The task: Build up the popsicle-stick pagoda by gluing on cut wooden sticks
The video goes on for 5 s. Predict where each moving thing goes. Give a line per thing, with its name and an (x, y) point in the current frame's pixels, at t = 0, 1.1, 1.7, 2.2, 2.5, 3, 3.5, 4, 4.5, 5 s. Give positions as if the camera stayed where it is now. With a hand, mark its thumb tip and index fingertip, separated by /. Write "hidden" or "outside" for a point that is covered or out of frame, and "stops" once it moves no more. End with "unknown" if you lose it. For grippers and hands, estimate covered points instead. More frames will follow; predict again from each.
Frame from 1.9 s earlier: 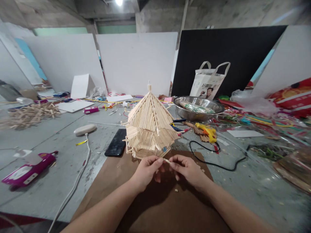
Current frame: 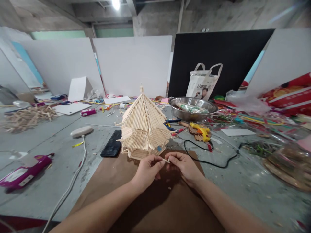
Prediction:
short wooden stick: (166, 161) (166, 161) (164, 161) (163, 167) (164, 166) (164, 163) stops
yellow hot glue gun: (202, 130) (202, 130) (202, 130) (202, 130) (202, 130) (202, 130) (202, 130) (202, 130) (202, 130) (201, 121)
right hand: (168, 157)/(165, 158) (166, 160)/(168, 163) (165, 161)/(163, 157) (165, 165)/(161, 164) (166, 163)/(164, 166) (169, 166)/(163, 160) (167, 161)/(164, 163) (179, 153)/(176, 153) (199, 133)/(203, 135) (202, 129)/(201, 128)

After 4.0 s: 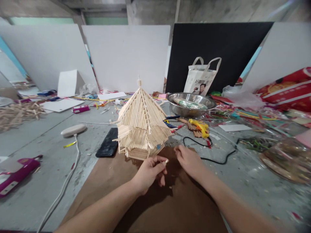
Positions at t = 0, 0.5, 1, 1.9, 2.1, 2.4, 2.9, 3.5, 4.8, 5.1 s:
yellow hot glue gun: (200, 127) (200, 127) (201, 117) (192, 146) (191, 146) (189, 146) (189, 145) (189, 145) (199, 125) (197, 126)
left hand: (168, 162)/(167, 162) (169, 163)/(165, 164) (166, 160)/(165, 164) (163, 157)/(162, 162) (163, 157)/(162, 163) (163, 157)/(161, 162) (163, 157)/(161, 162) (163, 157)/(162, 162) (166, 160)/(166, 164) (165, 159)/(166, 162)
right hand: (180, 151)/(176, 151) (199, 129)/(203, 132) (203, 125)/(202, 125) (195, 154)/(192, 158) unknown

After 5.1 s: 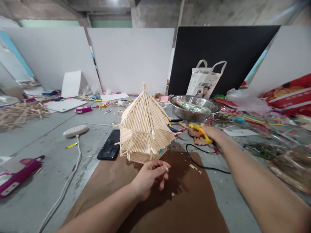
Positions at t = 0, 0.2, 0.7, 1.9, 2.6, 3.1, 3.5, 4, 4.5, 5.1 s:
short wooden stick: (167, 169) (167, 171) (169, 175) (174, 119) stops
yellow hot glue gun: (201, 131) (199, 131) (208, 133) stops
left hand: (168, 165)/(169, 168) (168, 166)/(170, 167) (169, 169)/(172, 168) (173, 173)/(172, 178) (173, 173)/(172, 179) (165, 164)/(165, 170) (159, 162)/(155, 163) (156, 163)/(150, 159) stops
right hand: (201, 125)/(205, 131) (197, 128)/(200, 134) (168, 170)/(168, 174) (178, 117)/(179, 119) (177, 117)/(178, 119) stops

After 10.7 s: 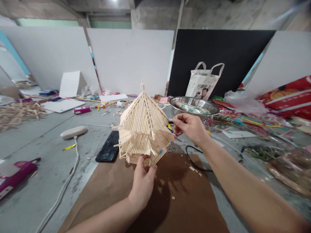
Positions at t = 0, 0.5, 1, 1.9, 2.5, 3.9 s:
right hand: (172, 119)/(173, 122) (172, 119)/(173, 122) (172, 119)/(173, 122) (173, 119)/(175, 122) (181, 117)/(179, 121) (172, 120)/(174, 123)

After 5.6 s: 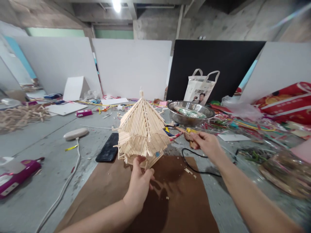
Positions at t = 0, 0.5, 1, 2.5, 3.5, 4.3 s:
yellow hot glue gun: (192, 131) (192, 131) (194, 126) (166, 95) (161, 94) (161, 93)
left hand: (152, 169)/(145, 159) (174, 209)/(180, 200) (181, 195)/(188, 194) (180, 192)/(188, 193) stops
right hand: (191, 133)/(192, 141) (201, 141)/(204, 145) (201, 138)/(202, 139) (194, 121)/(193, 117) (193, 122)/(195, 122) (192, 120)/(191, 118)

